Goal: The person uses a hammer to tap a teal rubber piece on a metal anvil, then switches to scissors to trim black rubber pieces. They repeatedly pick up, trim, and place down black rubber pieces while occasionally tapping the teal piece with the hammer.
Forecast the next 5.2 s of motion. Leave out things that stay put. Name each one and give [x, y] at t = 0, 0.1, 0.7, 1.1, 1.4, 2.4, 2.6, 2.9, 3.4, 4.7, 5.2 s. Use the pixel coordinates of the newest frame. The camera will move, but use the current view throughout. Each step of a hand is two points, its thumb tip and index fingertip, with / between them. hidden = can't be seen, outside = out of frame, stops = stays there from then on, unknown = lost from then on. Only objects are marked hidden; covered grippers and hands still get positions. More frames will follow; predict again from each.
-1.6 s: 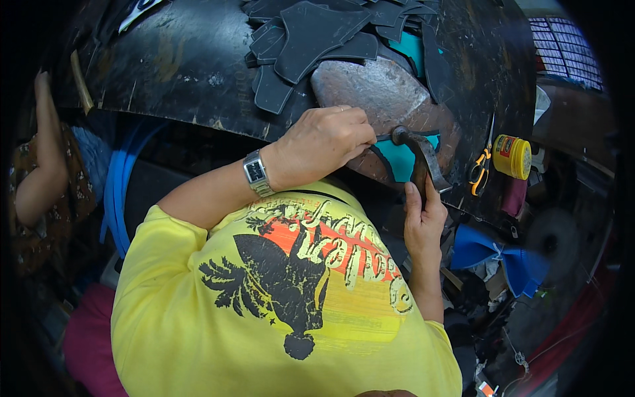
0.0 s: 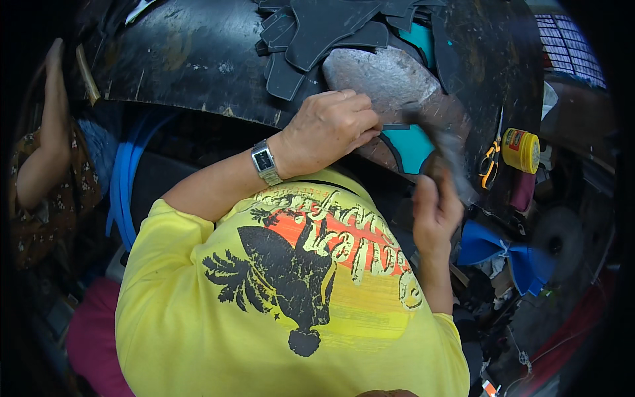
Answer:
hammer with wooden handle: [443, 154] [415, 151] [421, 147] [481, 147] [402, 146] [453, 117] [443, 112] [444, 95] [448, 85] [470, 126] [432, 140]
teal rubber piece with black folded edges: [409, 146] [405, 144] [405, 143] [414, 139] [414, 139] [424, 161] [423, 139] outside outside stops
teal rubber piece with black backing: [444, 55] [444, 55] [444, 55] [444, 55] [444, 55] [444, 55] [444, 55] [444, 55] [444, 55] [379, 127] [380, 138]
left hand: [372, 134]/[373, 126] [372, 134]/[373, 125] [367, 133]/[364, 125] [361, 157]/[363, 147] [364, 176]/[368, 166] [389, 173]/[408, 163] [393, 132]/[398, 117] [407, 2]/outside [413, 112]/[426, 99] [378, 124]/[389, 95] [394, 117]/[404, 104]
right hand: [420, 178]/[423, 161] [410, 173]/[414, 160] [407, 175]/[417, 150] [442, 186]/[448, 161] [398, 176]/[405, 153] [452, 144]/[465, 131] [447, 136]/[459, 125] [439, 97]/[455, 76] [445, 72]/[456, 65] [469, 145]/[480, 122] [432, 172]/[441, 145]

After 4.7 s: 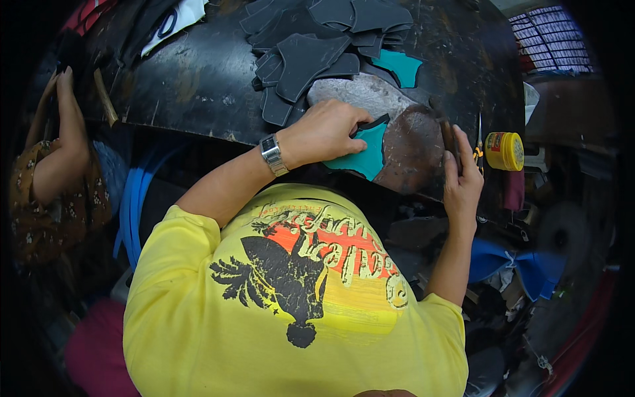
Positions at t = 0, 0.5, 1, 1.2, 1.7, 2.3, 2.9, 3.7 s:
hammer with wooden handle: [446, 137] [413, 156] [422, 155] [417, 156] [417, 151] [414, 148] [410, 151] [410, 154]
teal rubber piece with black backing: [363, 151] [365, 160] [368, 163] stops
left hand: [360, 146]/[368, 120] [374, 139]/[382, 126] [372, 141]/[382, 130] [372, 142]/[382, 130] [373, 141]/[380, 129] [370, 143]/[375, 132] [362, 144]/[362, 134] [366, 146]/[365, 138]
right hand: [447, 155]/[455, 132] [416, 185]/[421, 159] [420, 186]/[429, 164] [415, 186]/[423, 166] [418, 183]/[424, 162] [413, 175]/[418, 156] [408, 180]/[415, 161] [418, 184]/[428, 155]

